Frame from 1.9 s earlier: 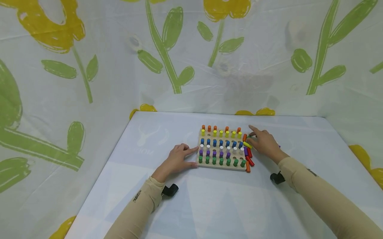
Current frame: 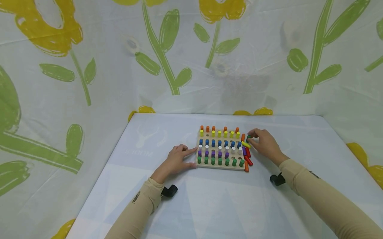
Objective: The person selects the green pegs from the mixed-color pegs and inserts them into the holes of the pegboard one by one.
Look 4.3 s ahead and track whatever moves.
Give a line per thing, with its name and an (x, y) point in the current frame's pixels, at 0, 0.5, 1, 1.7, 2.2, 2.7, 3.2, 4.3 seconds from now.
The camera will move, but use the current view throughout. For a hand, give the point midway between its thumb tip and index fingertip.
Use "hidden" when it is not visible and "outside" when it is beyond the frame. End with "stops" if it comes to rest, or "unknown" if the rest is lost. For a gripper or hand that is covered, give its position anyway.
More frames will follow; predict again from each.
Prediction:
green wooden peg: (248, 139) (248, 140) (249, 140) (249, 141) (248, 144) (248, 147) (247, 149) (241, 156)
right hand: (248, 138) (249, 139) (250, 139) (250, 140) (248, 142) (248, 145) (247, 148) (242, 155)

